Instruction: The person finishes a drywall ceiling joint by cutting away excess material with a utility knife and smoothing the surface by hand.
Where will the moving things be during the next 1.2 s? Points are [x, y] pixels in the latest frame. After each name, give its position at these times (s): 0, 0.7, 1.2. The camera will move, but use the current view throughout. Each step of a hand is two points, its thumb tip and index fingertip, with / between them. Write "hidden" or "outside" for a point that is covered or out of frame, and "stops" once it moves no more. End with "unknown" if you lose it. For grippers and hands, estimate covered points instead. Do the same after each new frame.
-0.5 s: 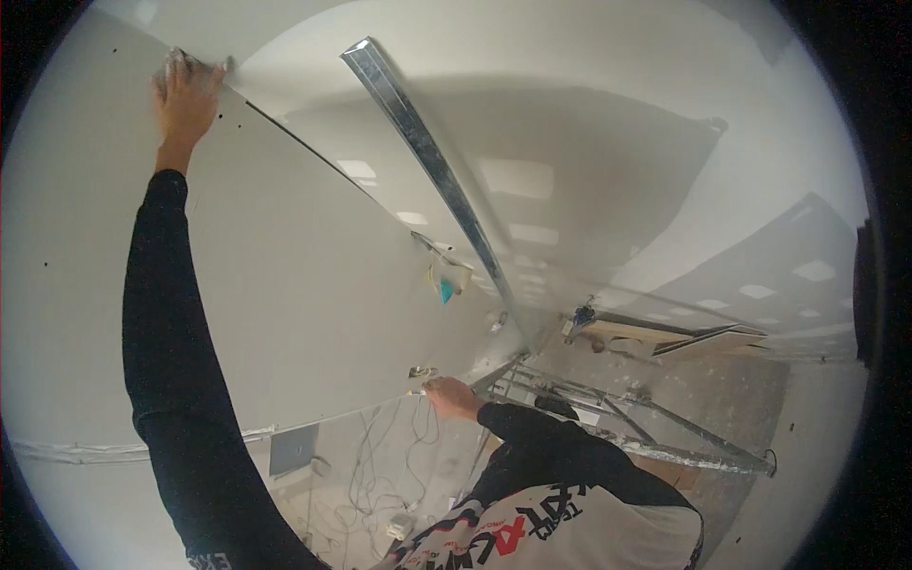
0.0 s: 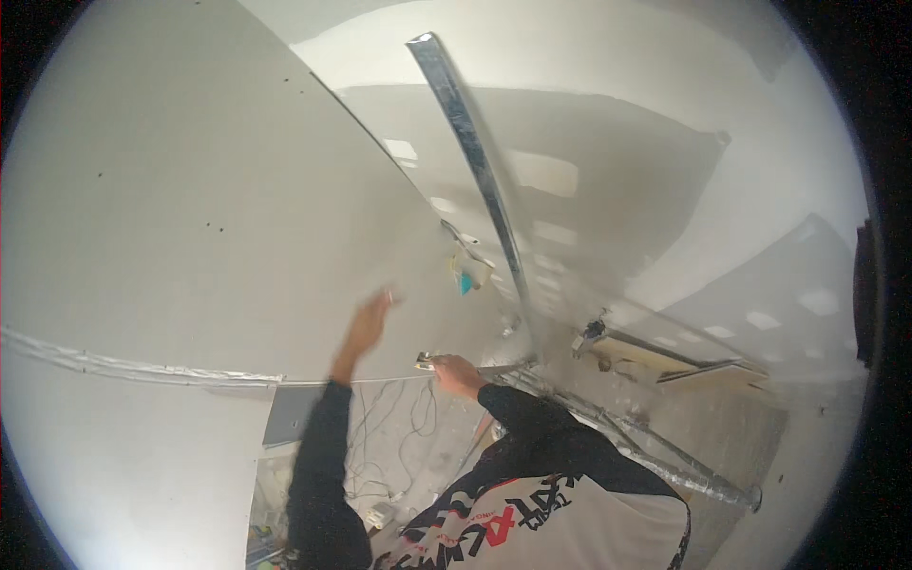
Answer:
white utility knife: [426, 366] [439, 369] [455, 356]
small flat scraper: [389, 298] [487, 532] [512, 518]
left hand: [385, 300]/[393, 294] [479, 521]/[486, 519] [490, 513]/[504, 512]
right hand: [439, 368]/[437, 361] [448, 366]/[447, 358] [458, 360]/[458, 351]

